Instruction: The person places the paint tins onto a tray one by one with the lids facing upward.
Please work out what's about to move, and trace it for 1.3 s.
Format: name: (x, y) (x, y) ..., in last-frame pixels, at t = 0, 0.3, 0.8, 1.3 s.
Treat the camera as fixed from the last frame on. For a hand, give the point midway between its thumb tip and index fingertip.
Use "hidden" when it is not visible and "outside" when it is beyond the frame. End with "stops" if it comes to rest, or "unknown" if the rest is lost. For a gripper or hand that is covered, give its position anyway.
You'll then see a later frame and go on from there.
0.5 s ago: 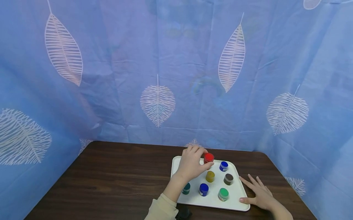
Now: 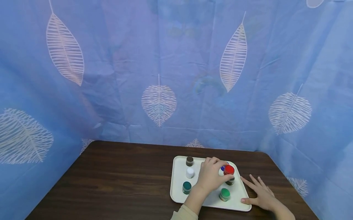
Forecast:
red paint tin: (229, 171) (235, 180) (237, 189) hidden
left hand: (236, 170) (241, 180) (243, 188) unknown

